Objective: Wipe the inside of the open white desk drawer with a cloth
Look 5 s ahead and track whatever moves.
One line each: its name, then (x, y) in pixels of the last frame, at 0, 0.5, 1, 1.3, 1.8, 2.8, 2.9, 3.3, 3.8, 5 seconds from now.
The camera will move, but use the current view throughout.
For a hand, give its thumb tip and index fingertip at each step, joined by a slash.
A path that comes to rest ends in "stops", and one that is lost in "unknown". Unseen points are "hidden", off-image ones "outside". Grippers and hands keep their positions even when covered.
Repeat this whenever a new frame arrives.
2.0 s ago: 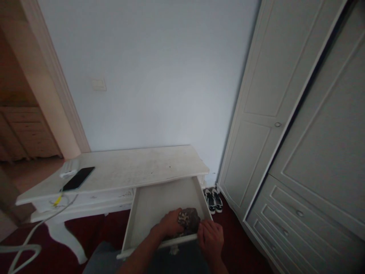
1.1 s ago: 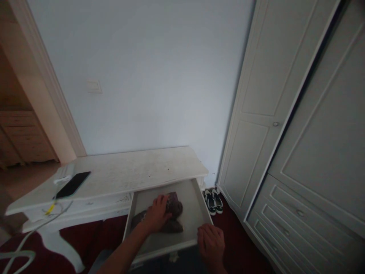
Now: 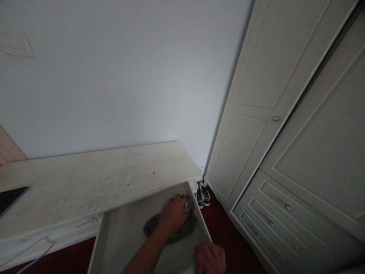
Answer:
gray-brown patterned cloth: (177, 219) (177, 254) (126, 271) outside outside (100, 268) outside outside outside outside
left hand: (188, 211)/(186, 199) (191, 250)/(189, 251) outside/(127, 256) outside/(142, 268) outside/(178, 254) (104, 248)/(100, 233) outside/(95, 260) outside (199, 266)/(202, 244) outside
right hand: (201, 253)/(195, 256) (201, 251)/(197, 254) (200, 251)/(196, 260) (200, 252)/(196, 264) (202, 258)/(194, 257) (201, 259)/(193, 256) (201, 258)/(193, 256) (200, 257)/(192, 255) (201, 267)/(193, 242) outside/(150, 266)

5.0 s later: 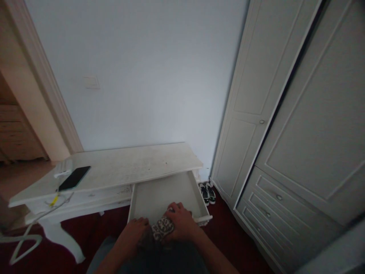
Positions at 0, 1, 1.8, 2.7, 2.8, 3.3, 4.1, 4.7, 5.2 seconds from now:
gray-brown patterned cloth: (161, 229) (192, 193) (195, 200) (197, 199) (196, 191) (187, 189) (146, 198) (181, 211) (152, 191)
right hand: (166, 246)/(165, 218) (196, 196)/(196, 187) (200, 203)/(200, 195) (200, 198)/(201, 194) (197, 191)/(199, 187) (187, 196)/(183, 189) (138, 206)/(140, 197) (183, 210)/(178, 202) (147, 199)/(146, 190)

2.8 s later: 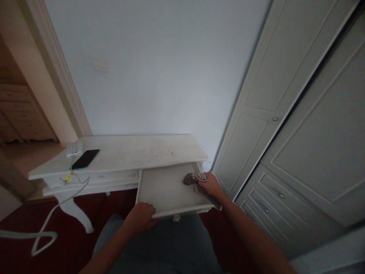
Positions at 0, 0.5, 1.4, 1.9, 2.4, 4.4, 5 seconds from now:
gray-brown patterned cloth: (199, 182) (190, 179) (151, 184) (184, 198) (156, 178) hidden (165, 199)
right hand: (200, 181)/(202, 178) (190, 186)/(186, 179) (143, 190)/(145, 183) (185, 198)/(181, 190) (152, 184)/(151, 176) unknown

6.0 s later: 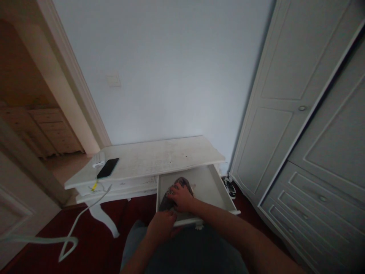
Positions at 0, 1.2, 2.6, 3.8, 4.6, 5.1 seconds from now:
gray-brown patterned cloth: (176, 192) (178, 183) (188, 178) (178, 186) (175, 198) (183, 199)
left hand: (180, 228)/(175, 222) (178, 228)/(174, 222) (179, 227)/(174, 223) (179, 227)/(175, 222) (179, 228)/(178, 215) (179, 228)/(177, 218)
right hand: (174, 204)/(168, 195) (178, 190)/(174, 184) (185, 190)/(183, 179) (174, 186)/(174, 177) (180, 212)/(170, 212) (185, 213)/(184, 214)

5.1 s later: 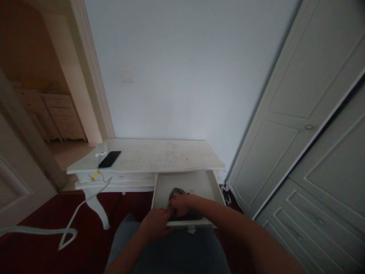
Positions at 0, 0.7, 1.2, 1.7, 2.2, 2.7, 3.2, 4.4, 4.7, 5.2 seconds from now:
gray-brown patterned cloth: (178, 201) (202, 182) (182, 181) (164, 190) (166, 196) (199, 199) (175, 186) (186, 204) (194, 194) (170, 186)
right hand: (179, 215)/(177, 216) (200, 182)/(198, 183) (179, 183)/(177, 178) (162, 199)/(159, 202) (169, 209)/(164, 211) (204, 205)/(201, 207) (173, 186)/(171, 181) (188, 215)/(181, 206) (195, 200)/(191, 187) (170, 185)/(166, 177)

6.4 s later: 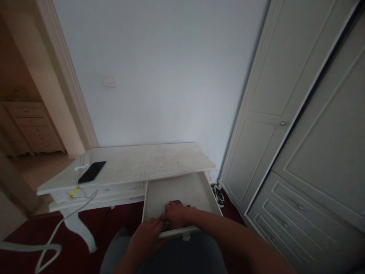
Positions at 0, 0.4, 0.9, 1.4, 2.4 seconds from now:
gray-brown patterned cloth: (174, 215) (200, 210) (179, 188) (163, 206) (147, 195)
left hand: (164, 237)/(164, 227) (164, 237)/(162, 229) (163, 238)/(162, 231) (165, 231)/(164, 225) (147, 194)/(141, 187)
right hand: (170, 226)/(161, 221) (203, 212)/(196, 209) (178, 185)/(174, 178) (160, 224)/(154, 217) (187, 214)/(185, 209)

